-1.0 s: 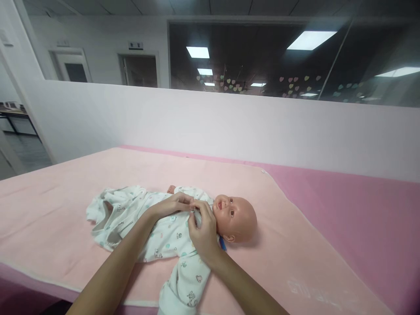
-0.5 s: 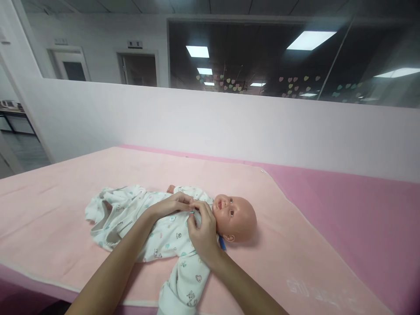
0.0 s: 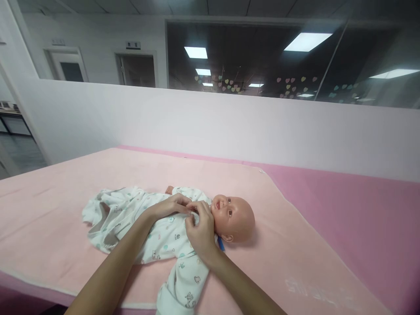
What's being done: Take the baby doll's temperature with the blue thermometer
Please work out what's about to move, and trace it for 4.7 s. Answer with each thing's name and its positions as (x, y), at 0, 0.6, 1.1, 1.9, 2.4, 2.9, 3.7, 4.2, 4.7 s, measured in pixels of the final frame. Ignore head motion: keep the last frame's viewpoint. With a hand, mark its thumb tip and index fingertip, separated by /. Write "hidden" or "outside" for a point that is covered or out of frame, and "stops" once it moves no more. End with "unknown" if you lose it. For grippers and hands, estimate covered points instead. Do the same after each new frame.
white patterned baby onesie: (169, 236) (170, 235) (169, 235) (160, 234) (160, 235) (160, 235) (160, 236) (158, 235) (148, 238)
left hand: (191, 213)/(193, 216) (190, 212)/(192, 215) (170, 221)/(176, 216) (172, 215)/(169, 215) (170, 217)/(169, 214) (170, 217)/(169, 214) (159, 226)/(163, 220) (152, 221)/(165, 206) (153, 215)/(164, 200)
right hand: (194, 217)/(187, 209) (195, 216)/(187, 209) (198, 216)/(187, 213) (181, 224)/(170, 221) (184, 224)/(167, 219) (181, 225)/(167, 219) (186, 221)/(176, 217) (183, 224)/(173, 224) (153, 223)/(151, 217)

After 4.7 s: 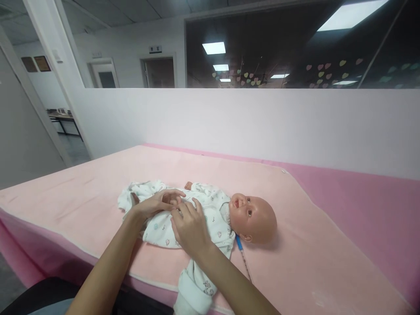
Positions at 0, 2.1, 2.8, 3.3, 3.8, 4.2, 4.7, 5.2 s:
white patterned baby onesie: (169, 227) (190, 224) (192, 223) (193, 222) (197, 224) stops
left hand: (174, 208)/(183, 194) (213, 194)/(215, 188) (208, 187)/(210, 184) (210, 175)/(211, 175) (219, 191)/(217, 191) (219, 192)/(215, 193) stops

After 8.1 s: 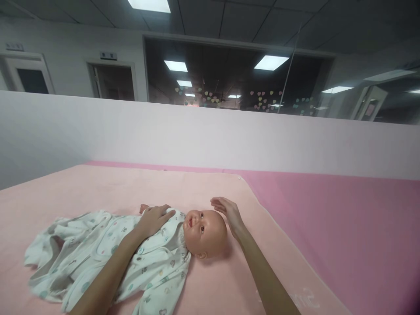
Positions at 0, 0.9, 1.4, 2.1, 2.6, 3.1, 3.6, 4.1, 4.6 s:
right hand: (219, 197)/(213, 199) (208, 206)/(204, 211) (208, 204)/(204, 210) (208, 205)/(203, 211) (208, 207)/(204, 211) (209, 207)/(204, 212) (208, 207)/(204, 210) (216, 208)/(200, 215) (218, 205)/(211, 203)

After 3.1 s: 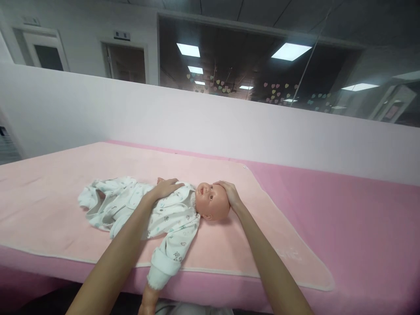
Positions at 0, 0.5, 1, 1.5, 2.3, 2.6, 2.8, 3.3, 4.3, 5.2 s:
blue thermometer: hidden hidden hidden hidden hidden hidden hidden hidden (198, 167) (187, 168)
left hand: (184, 183)/(180, 186) (184, 183)/(181, 186) (185, 183)/(181, 187) (186, 184)/(181, 188) (188, 191)/(191, 182) (185, 208)/(190, 199) (187, 202)/(187, 200) (179, 179)/(178, 178) (185, 188)/(186, 188) (171, 169)/(177, 180)
right hand: (219, 181)/(214, 186) (219, 181)/(214, 184) (225, 183)/(211, 188) (227, 181)/(221, 180) (224, 182)/(219, 183) (211, 178)/(211, 182) (190, 193)/(201, 190) (191, 188)/(189, 193) (216, 160)/(212, 167) (207, 163)/(202, 168)

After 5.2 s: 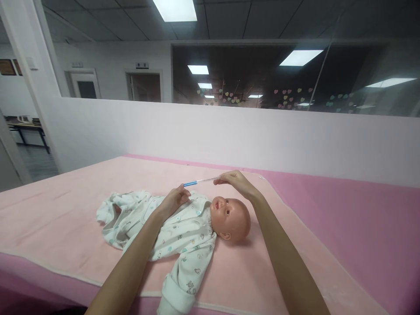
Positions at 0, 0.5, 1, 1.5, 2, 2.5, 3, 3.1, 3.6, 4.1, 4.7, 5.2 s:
blue thermometer: (199, 181) (198, 184) (198, 184) (199, 183) (198, 181) (196, 182) (227, 227) (230, 253) (226, 254) (232, 264) stops
left hand: (183, 183)/(188, 194) (182, 181)/(189, 194) (182, 182)/(189, 193) (183, 182)/(190, 193) (182, 181)/(190, 193) (181, 181)/(189, 192) (200, 212)/(204, 210) (201, 216)/(204, 215) (198, 212)/(200, 213) (197, 208)/(200, 210) (196, 208)/(197, 210) (192, 217)/(196, 213)
right hand: (220, 176)/(215, 182) (218, 185)/(215, 190) (218, 187)/(214, 189) (217, 185)/(212, 182) (216, 181)/(211, 177) (213, 182)/(207, 177) (251, 238)/(243, 249) (254, 263)/(254, 283) (237, 268)/(239, 276) (201, 215)/(201, 220) stops

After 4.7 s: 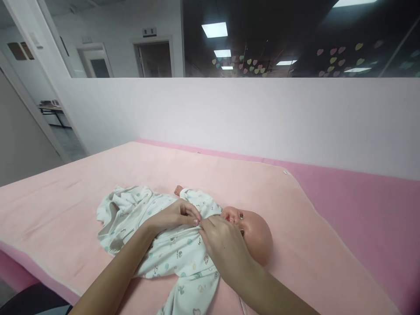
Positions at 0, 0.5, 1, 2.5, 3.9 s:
white patterned baby onesie: (174, 247) (172, 252) (172, 250) (173, 249) (152, 224)
left hand: (200, 222)/(201, 223) (194, 235)/(200, 227) (195, 230)/(199, 229) (195, 224)/(197, 220) (173, 237)/(181, 231)
right hand: (206, 230)/(205, 236) (205, 229)/(204, 235) (206, 229)/(195, 218) (208, 234)/(199, 236) (182, 235)/(177, 232)

